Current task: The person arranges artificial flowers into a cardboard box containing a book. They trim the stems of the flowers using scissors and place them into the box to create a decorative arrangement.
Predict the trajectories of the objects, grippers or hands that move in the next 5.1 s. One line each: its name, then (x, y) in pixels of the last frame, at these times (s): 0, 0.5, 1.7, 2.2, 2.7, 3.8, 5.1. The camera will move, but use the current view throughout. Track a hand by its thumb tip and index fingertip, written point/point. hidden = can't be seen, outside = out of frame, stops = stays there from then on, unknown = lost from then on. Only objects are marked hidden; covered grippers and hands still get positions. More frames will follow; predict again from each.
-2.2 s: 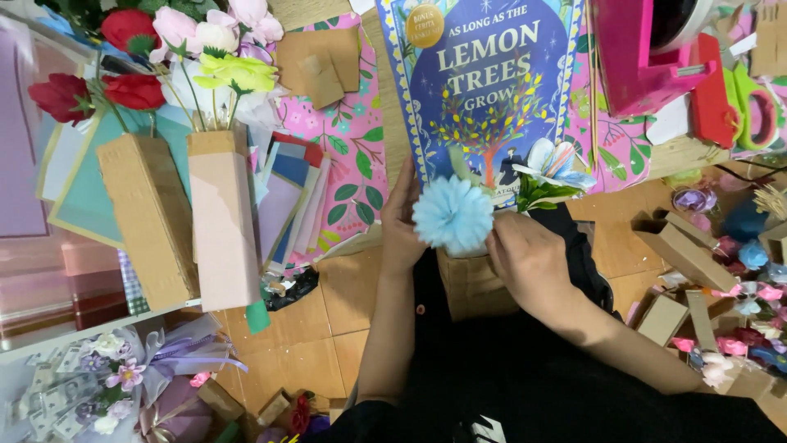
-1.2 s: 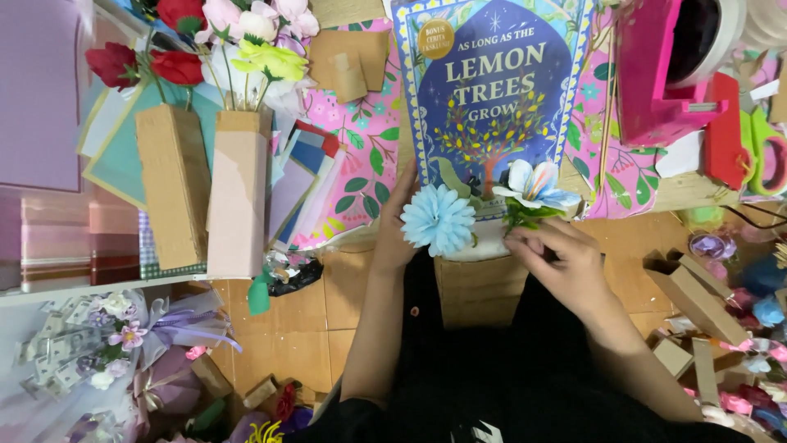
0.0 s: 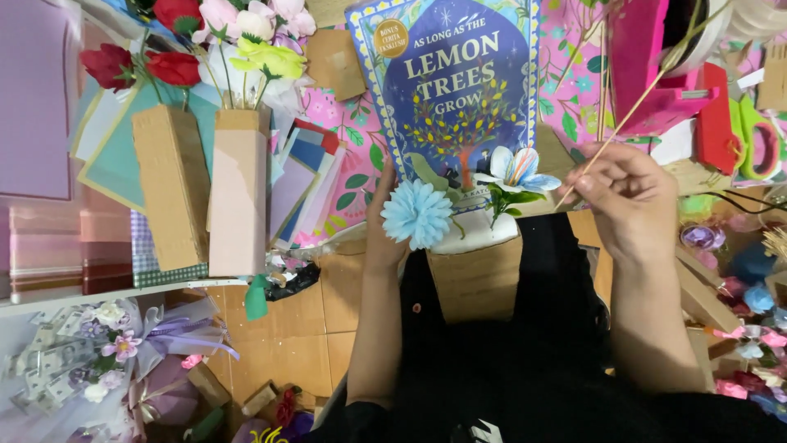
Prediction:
light blue flower sprig: (670, 64) (693, 86) (688, 50) (665, 55) (631, 52) (597, 65) (580, 114)
left hand: (424, 202)/(386, 157) (413, 197)/(385, 154) (419, 196)/(393, 153) (403, 217)/(392, 187) (398, 186)/(395, 154) (407, 197)/(391, 160) (431, 208)/(399, 158)
right hand: (575, 183)/(583, 151) (531, 216)/(543, 203) (537, 197)/(551, 189) (522, 201)/(536, 198) (513, 205)/(523, 209) (520, 214)/(524, 217) (607, 85)/(599, 87)

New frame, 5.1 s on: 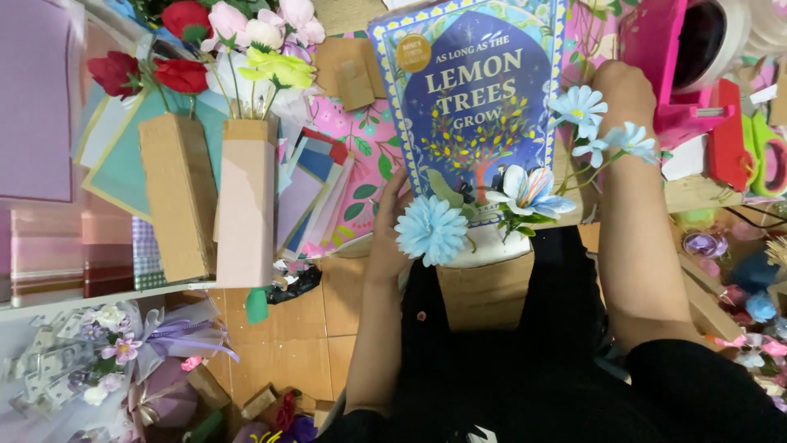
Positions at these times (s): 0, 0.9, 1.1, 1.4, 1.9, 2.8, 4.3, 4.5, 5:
cream daisy sprig: (595, 12) (370, 275) (399, 199) (409, 203) (419, 180) (365, 194) (373, 184) (383, 182) (385, 166)
left hand: (437, 221)/(405, 169) (440, 231)/(415, 151) (438, 233)/(414, 159) (442, 226)/(419, 164) (450, 236)/(428, 187) (435, 235)/(425, 218) (422, 224)/(409, 216) (422, 226)/(414, 222) (424, 224)/(423, 224)
right hand: (614, 97)/(606, 98) (420, 261)/(417, 252) (445, 242)/(463, 260) (454, 238)/(477, 260) (463, 240)/(476, 263) (578, 243)/(584, 241) (534, 198)/(537, 197) stops

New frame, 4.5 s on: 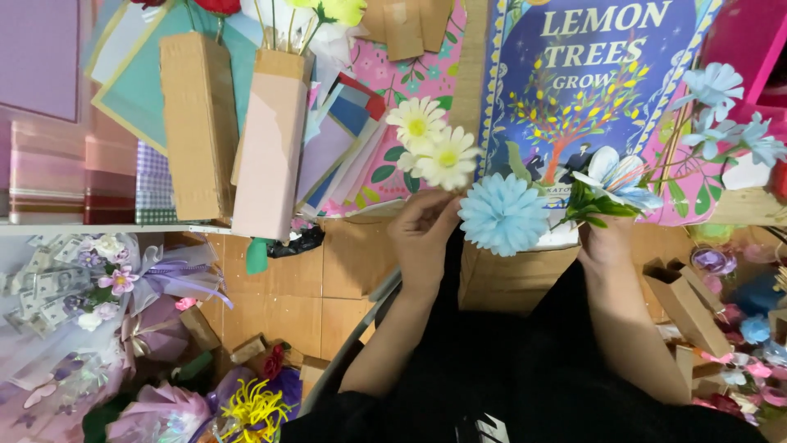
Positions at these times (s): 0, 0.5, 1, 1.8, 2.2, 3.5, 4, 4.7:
cardboard box with attached Lemon Trees book: (556, 145) (555, 148) (558, 143) (557, 146) (558, 143) (547, 162) (552, 181) (570, 224)
cream daisy sprig: (432, 143) (435, 126) (462, 148) (446, 136) (450, 137) (433, 141) stops
left hand: (462, 198)/(454, 192) (464, 197)/(463, 196) (469, 205)/(467, 208) (460, 199)/(457, 215) (461, 204)/(460, 219) (351, 142)/(371, 5) (381, 57)/(423, 7) (504, 257)/(497, 213)
right hand: (578, 185)/(581, 185) (580, 185)/(585, 180) (575, 180)/(581, 172) (574, 182)/(585, 175) (571, 183)/(580, 171) (569, 201)/(579, 177) (576, 214)/(584, 178) (644, 239)/(646, 170)

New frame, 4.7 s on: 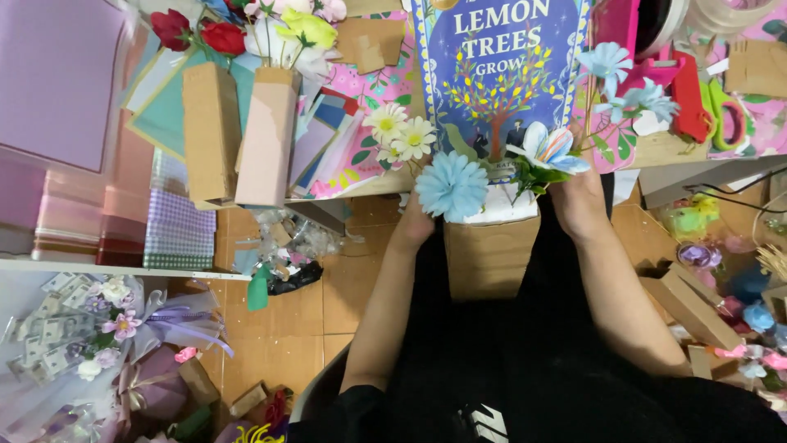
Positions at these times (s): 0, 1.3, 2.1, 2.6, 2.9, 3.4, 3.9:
cardboard box with attached Lemon Trees book: (496, 138) (479, 125) (485, 140) (484, 133) (487, 135) (505, 139) (512, 138)
light blue flower sprig: (621, 89) (576, 71) (579, 85) (585, 85) (585, 106) (611, 101) (624, 97)
cream daisy sprig: (400, 133) (400, 133) (400, 133) (400, 133) (400, 133) (412, 125) (420, 127)
left hand: (461, 194)/(453, 166) (387, 154)/(412, 110) (365, 200)/(380, 163) (414, 160)/(417, 126) (410, 163)/(407, 129) (426, 166)/(419, 156) (428, 161)/(422, 147)
right hand: (571, 168)/(565, 120) (525, 152)/(531, 158) (518, 157)/(526, 160) (564, 121)/(550, 130) (554, 107)/(529, 100) (543, 120)/(524, 114) (563, 168)/(548, 160)

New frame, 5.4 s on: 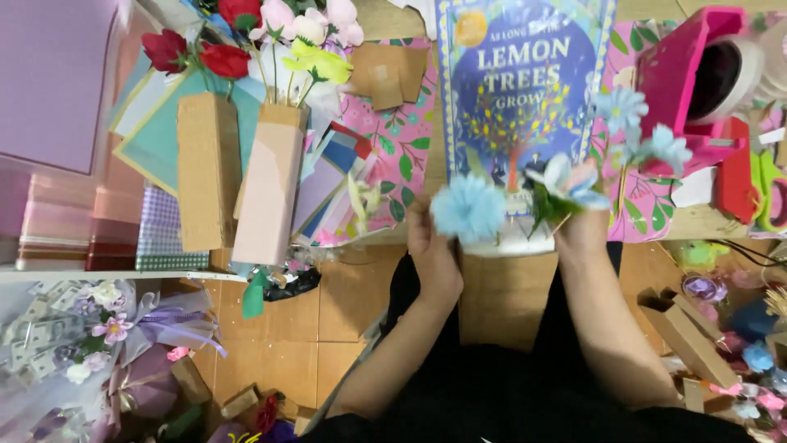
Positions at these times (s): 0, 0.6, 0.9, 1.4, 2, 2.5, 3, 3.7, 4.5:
cardboard box with attached Lemon Trees book: (510, 178) (513, 197) (513, 186) stops
light blue flower sprig: (635, 133) (565, 47) stops
cream daisy sprig: (363, 197) (364, 129) (337, 109) (357, 106) (338, 131) (427, 64) (387, 81) (355, 100) (353, 105)
blue and white lily with green leaves: (563, 188) (537, 83) (532, 90) stops
wooden skewer: hidden hidden outside outside outside (598, 160) (585, 151) stops
left hand: (441, 203)/(433, 199) (426, 134)/(427, 130) (392, 145)/(394, 141) (407, 153)/(413, 143) (402, 157)/(399, 148) (416, 143)/(407, 137) (405, 146)/(400, 151) (405, 151)/(398, 156) (403, 153)/(395, 156)
right hand: (578, 136)/(576, 127) (565, 95)/(562, 84) (695, 60)/(696, 37) outside outside (608, 150)/(609, 135) (684, 150)/(749, 116) (602, 165)/(619, 146) (593, 67)/(600, 61)

